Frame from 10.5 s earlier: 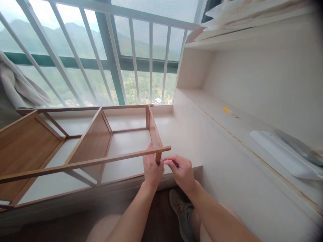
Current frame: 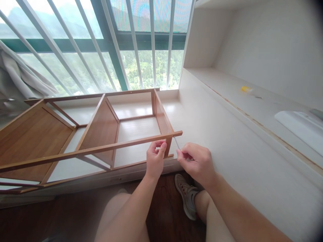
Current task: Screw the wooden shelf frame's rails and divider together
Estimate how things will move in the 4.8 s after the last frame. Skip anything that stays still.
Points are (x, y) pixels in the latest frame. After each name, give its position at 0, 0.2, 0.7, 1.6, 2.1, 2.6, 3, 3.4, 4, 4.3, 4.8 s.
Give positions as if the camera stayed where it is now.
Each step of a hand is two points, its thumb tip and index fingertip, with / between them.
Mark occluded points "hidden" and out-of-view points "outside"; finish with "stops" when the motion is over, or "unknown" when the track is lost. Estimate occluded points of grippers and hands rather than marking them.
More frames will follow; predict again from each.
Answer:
left hand: (165, 144)/(165, 143) (166, 144)/(165, 143) (165, 144)/(165, 144) (166, 144)/(165, 144) (165, 144)/(164, 143) (165, 144)/(164, 144) (166, 147)/(164, 152) (170, 151)/(169, 158) (173, 153)/(173, 159) (170, 151)/(172, 159) (169, 150)/(169, 160)
right hand: (180, 153)/(186, 161) (178, 153)/(184, 161) (176, 154)/(182, 162) (177, 148)/(171, 154) (179, 148)/(177, 158) (178, 148)/(178, 160) (177, 149)/(177, 161) (178, 148)/(178, 162) (177, 148)/(176, 161) (177, 146)/(176, 158) (182, 142)/(185, 152)

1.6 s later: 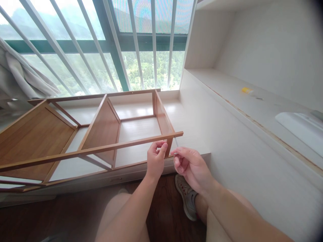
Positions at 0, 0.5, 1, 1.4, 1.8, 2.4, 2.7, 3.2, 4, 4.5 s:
left hand: (166, 144)/(166, 144) (166, 144)/(165, 144) (166, 144)/(165, 144) (166, 147)/(164, 152) (171, 151)/(170, 158) (174, 153)/(174, 160) (171, 151)/(173, 160) (170, 151)/(170, 160) (167, 147)/(166, 144) (166, 147)/(166, 143)
right hand: (178, 148)/(172, 155) (180, 148)/(178, 158) (179, 149)/(179, 160) (178, 149)/(178, 162) (179, 148)/(179, 162) (177, 148)/(177, 161) (178, 146)/(177, 158) (182, 142)/(186, 153) (179, 141)/(182, 156) (178, 142)/(181, 157)

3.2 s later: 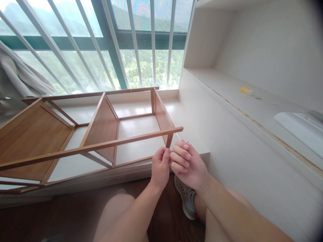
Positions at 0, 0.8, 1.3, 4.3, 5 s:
left hand: (170, 150)/(170, 159) (166, 147)/(166, 144) (166, 146)/(166, 142) (196, 178)/(194, 180) (167, 150)/(165, 144)
right hand: (183, 142)/(186, 152) (180, 141)/(182, 156) (178, 142)/(181, 157) (184, 139)/(187, 152) (180, 139)/(184, 153)

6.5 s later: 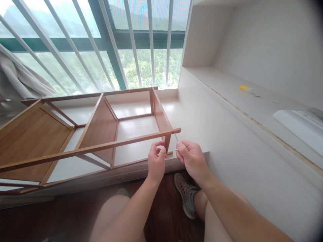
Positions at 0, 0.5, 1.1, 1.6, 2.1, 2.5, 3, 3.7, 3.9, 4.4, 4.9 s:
right hand: (178, 143)/(182, 159) (176, 142)/(181, 158) (176, 141)/(182, 154) (178, 141)/(182, 153) (176, 143)/(181, 157) (176, 142)/(181, 157) (175, 141)/(180, 156) (175, 139)/(182, 154) (178, 141)/(183, 151) (179, 141)/(183, 153) (177, 143)/(180, 158)

